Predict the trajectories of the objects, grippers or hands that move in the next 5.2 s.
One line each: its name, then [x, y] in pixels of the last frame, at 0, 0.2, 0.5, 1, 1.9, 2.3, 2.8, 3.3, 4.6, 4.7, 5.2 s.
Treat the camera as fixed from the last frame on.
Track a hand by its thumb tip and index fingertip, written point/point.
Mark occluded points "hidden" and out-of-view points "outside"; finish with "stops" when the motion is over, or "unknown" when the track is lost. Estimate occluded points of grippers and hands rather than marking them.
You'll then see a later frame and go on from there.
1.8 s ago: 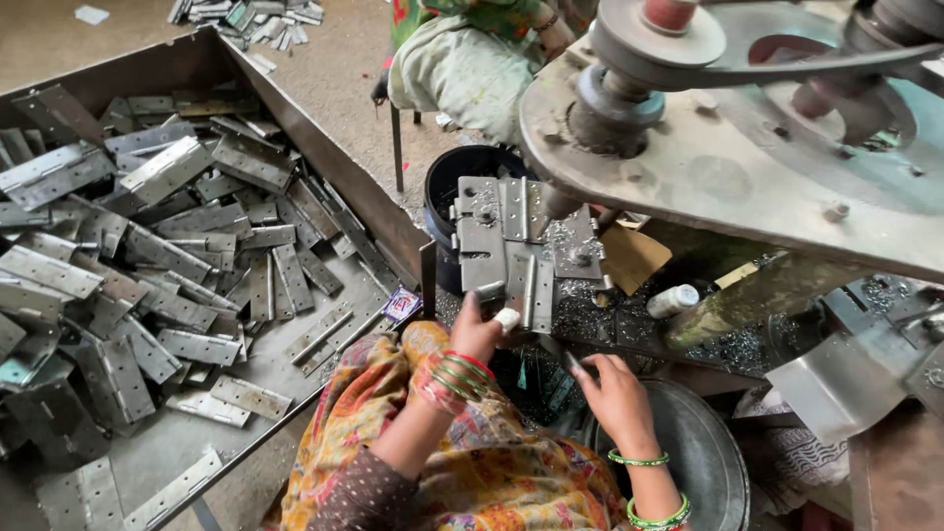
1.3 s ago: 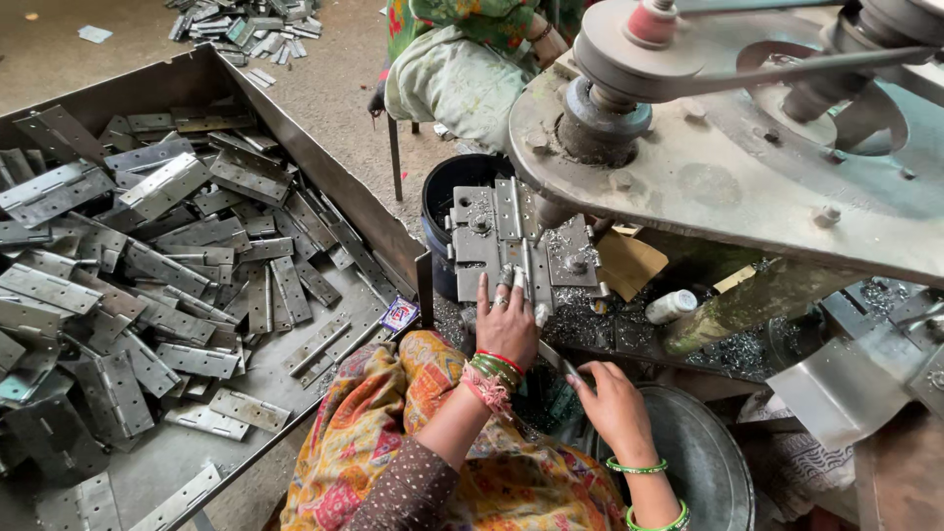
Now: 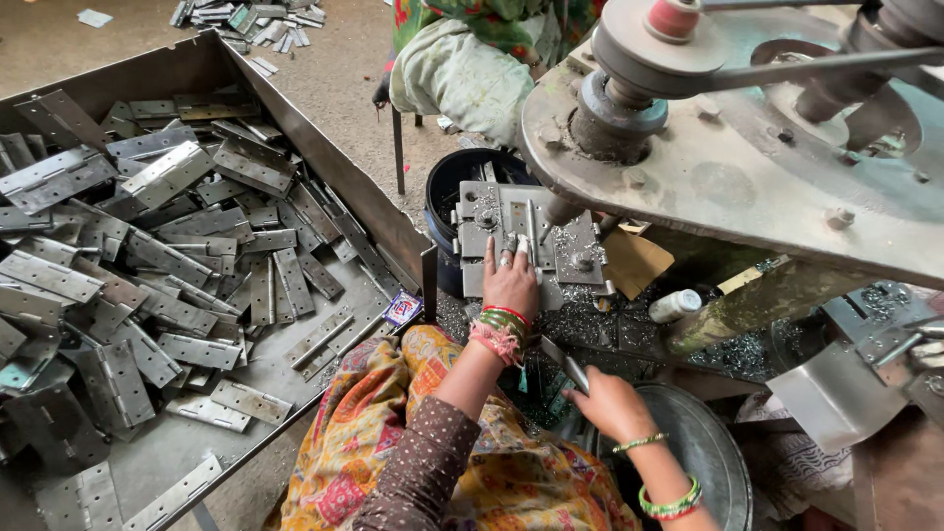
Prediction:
steel butt hinge: [528, 235] [527, 232] [529, 223] [525, 216] [521, 277] [505, 256] [534, 267] [529, 256] [528, 230] [531, 231] [521, 208]
bent metal lever handle: [566, 364] [559, 389] [569, 369] [562, 379] [576, 374] [575, 373] [578, 373] [565, 382] [563, 385] [569, 377] [562, 384]
left hand: [527, 274]/[523, 261] [526, 275]/[521, 264] [525, 264]/[520, 261] [519, 260]/[515, 264] [508, 285]/[502, 274] [527, 282]/[525, 258] [550, 307]/[528, 283] [525, 293]/[517, 279] [528, 277]/[523, 269] [527, 268]/[521, 263] [520, 266]/[518, 254]
right hand: [565, 396]/[589, 391] [559, 411]/[578, 413] [567, 399]/[592, 402] [567, 395]/[585, 404] [608, 360]/[613, 355] [605, 361]/[611, 356] [601, 362]/[608, 358] [556, 403]/[579, 396] [559, 413]/[580, 413] [565, 405]/[590, 404] [556, 408]/[578, 408]

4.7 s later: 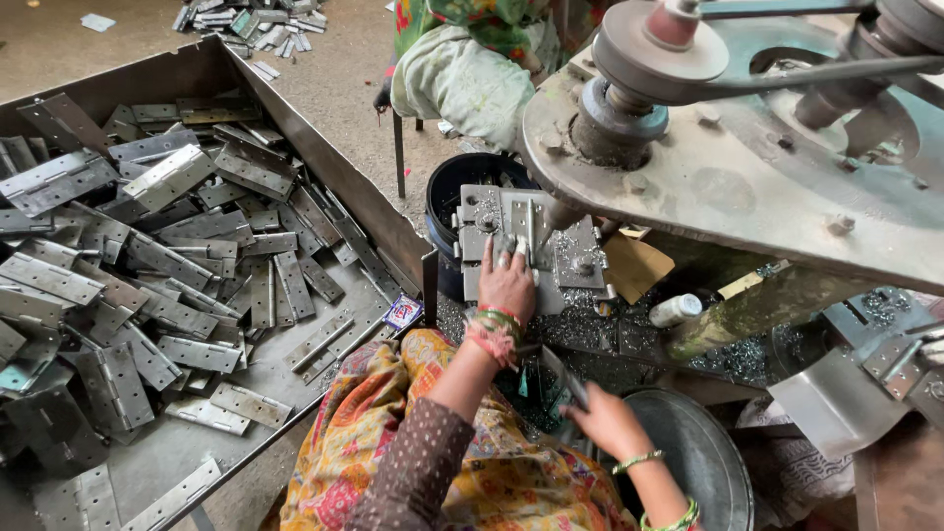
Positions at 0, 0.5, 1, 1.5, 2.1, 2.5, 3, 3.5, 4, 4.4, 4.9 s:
steel butt hinge: [529, 232] [519, 209] [515, 217] [515, 217] [515, 217] [515, 217] [515, 217] [518, 205] [518, 195] [518, 186] hidden
steel butt hinge: [293, 283] [293, 283] [266, 278] [271, 273] [273, 299] [479, 300] [531, 284] [524, 269] [524, 257] [522, 244] [525, 233]
bent metal lever handle: [566, 378] [559, 385] [569, 372] [581, 372] [560, 375] [558, 364] [565, 371] [557, 359] [553, 384] [555, 374] [561, 366]
left hand: [525, 269]/[520, 264] [518, 267]/[516, 255] [296, 303]/[272, 287] [289, 300]/[274, 286] [285, 316]/[260, 305] [435, 334]/[436, 295] [537, 333]/[521, 296] [525, 309]/[514, 290] [524, 305]/[516, 287] [521, 280]/[515, 266] [522, 276]/[517, 265]
right hand: [562, 406]/[587, 405] [554, 409]/[576, 409] [587, 368]/[600, 358] [600, 375]/[612, 365] [579, 379]/[591, 368] [574, 376]/[586, 366] [570, 374]/[585, 363] [569, 372]/[583, 363] [550, 412]/[571, 408] [554, 401]/[576, 402] [560, 398]/[584, 397]

